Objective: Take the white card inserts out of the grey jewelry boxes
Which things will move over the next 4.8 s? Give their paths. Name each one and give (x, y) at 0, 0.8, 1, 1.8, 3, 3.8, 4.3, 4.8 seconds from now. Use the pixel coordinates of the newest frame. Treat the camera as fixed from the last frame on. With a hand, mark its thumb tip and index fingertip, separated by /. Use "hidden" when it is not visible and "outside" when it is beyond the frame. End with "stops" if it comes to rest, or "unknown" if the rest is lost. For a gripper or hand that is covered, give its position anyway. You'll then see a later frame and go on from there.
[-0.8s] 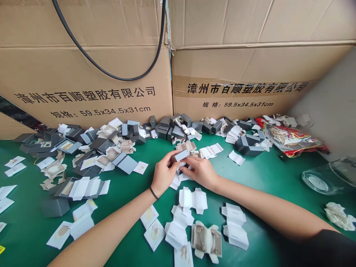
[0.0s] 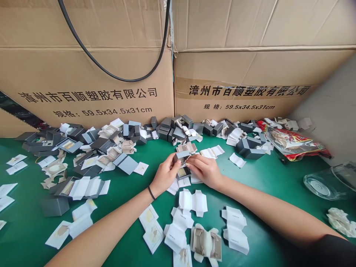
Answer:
grey jewelry box: (182, 162) (185, 166) (185, 166) (185, 168) (183, 165) (178, 165) (176, 165) (182, 167)
left hand: (180, 160)/(182, 156) (186, 169)/(186, 161) (187, 170)/(187, 161) (183, 174)/(189, 163) (186, 169)/(184, 160) (179, 160)/(181, 158) (174, 158)/(178, 151) (178, 157)/(184, 153)
right hand: (190, 165)/(186, 165) (188, 166)/(187, 166) (188, 167)/(187, 168) (188, 168)/(189, 170) (184, 168)/(180, 162) (196, 151)/(191, 145) (195, 153)/(193, 155) (198, 153)/(192, 151)

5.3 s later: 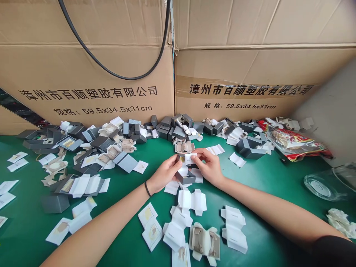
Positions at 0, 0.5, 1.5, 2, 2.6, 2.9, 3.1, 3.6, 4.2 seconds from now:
grey jewelry box: (185, 170) (186, 170) (189, 171) (190, 171) (189, 171) (189, 171) (189, 172) (186, 179) (174, 165)
white card insert: (190, 159) (187, 160) (186, 161) (186, 161) (185, 162) (185, 162) (185, 163) (183, 166) hidden
left hand: (184, 160)/(187, 154) (184, 160)/(188, 157) (183, 158)/(187, 161) (185, 159)/(186, 164) (184, 158)/(186, 162) (184, 159)/(186, 163) (185, 160)/(186, 164) (188, 168)/(186, 166) (176, 156)/(174, 158)
right hand: (193, 156)/(193, 155) (190, 159)/(189, 158) (194, 159)/(188, 161) (195, 157)/(188, 158) (192, 161)/(186, 162) (191, 162)/(185, 161) (190, 162)/(186, 163) (189, 166)/(188, 163) (186, 174)/(183, 164)

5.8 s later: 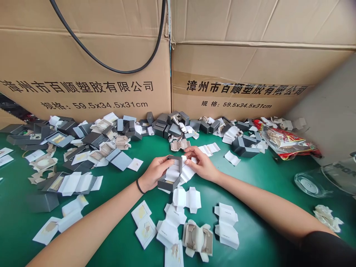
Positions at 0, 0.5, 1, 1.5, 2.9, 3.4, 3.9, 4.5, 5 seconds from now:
grey jewelry box: (170, 174) (167, 169) (164, 166) (165, 167) (166, 169) (168, 164) (170, 165) stops
white card insert: (186, 169) (185, 159) (183, 156) (182, 156) (182, 159) (184, 155) (184, 154) (180, 166) (179, 164)
left hand: (176, 161)/(178, 162) (171, 155)/(173, 157) (166, 152)/(170, 153) (168, 153)/(172, 154) (171, 156)/(172, 157) (170, 158)/(165, 155) (171, 158)/(174, 152) (178, 172)/(178, 153) (181, 176)/(177, 157)
right hand: (186, 162)/(185, 153) (186, 164)/(184, 151) (188, 159)/(184, 148) (184, 161)/(183, 149) (185, 166)/(181, 154) (185, 163)/(183, 150) (185, 162)/(184, 150) (181, 175)/(179, 161) (180, 174)/(177, 160)

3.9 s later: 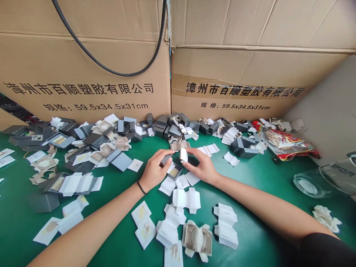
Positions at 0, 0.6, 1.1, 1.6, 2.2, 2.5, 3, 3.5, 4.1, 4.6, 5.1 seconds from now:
white card insert: (184, 155) (180, 166) (179, 165) (179, 165) (178, 164) (177, 163) (176, 163) (176, 163) (179, 164) (178, 164) (176, 164)
left hand: (171, 159)/(173, 153) (178, 173)/(177, 154) (181, 176)/(176, 158) (181, 175)/(176, 157) (179, 169)/(176, 155) (178, 169)/(175, 155) (178, 169)/(175, 155) (178, 169)/(175, 155) (180, 171)/(177, 156) stops
right hand: (185, 163)/(183, 151) (181, 175)/(178, 161) (180, 175)/(177, 161) (180, 175)/(177, 162) (180, 173)/(176, 165) (181, 173)/(177, 166) (181, 174)/(179, 174) (180, 171)/(177, 163) (178, 172)/(177, 160) (180, 172)/(177, 159) (181, 174)/(179, 171)

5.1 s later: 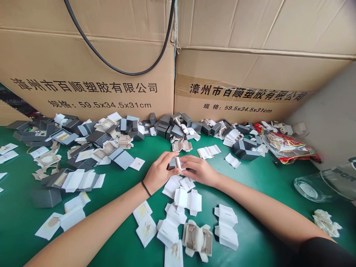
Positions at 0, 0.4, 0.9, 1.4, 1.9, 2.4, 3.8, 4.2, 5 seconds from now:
right hand: (183, 174)/(180, 171) (182, 175)/(179, 171) (182, 175)/(180, 174) (177, 173)/(177, 161) (179, 171)/(175, 166) (178, 172)/(175, 168) (181, 171)/(178, 173) (180, 173)/(181, 175) (180, 175)/(183, 178)

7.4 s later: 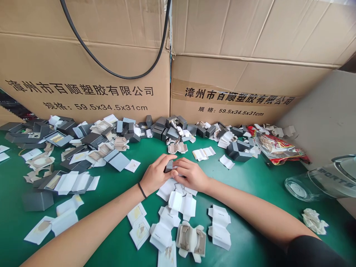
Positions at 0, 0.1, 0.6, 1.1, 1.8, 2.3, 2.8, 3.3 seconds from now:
grey jewelry box: (169, 166) (169, 166) (169, 166) (169, 165) (168, 174) (171, 180) stops
left hand: (178, 171)/(176, 158) (178, 171)/(176, 158) (177, 170)/(175, 159) (177, 170)/(175, 158) (174, 174)/(177, 166) (176, 178)/(183, 174) (175, 176)/(183, 173) (174, 177)/(182, 176)
right hand: (174, 175)/(175, 177) (174, 175)/(175, 177) (174, 180)/(173, 177) (174, 177)/(173, 177) (177, 167)/(176, 164) (176, 169)/(175, 173) (177, 165)/(173, 169) (175, 171)/(174, 172)

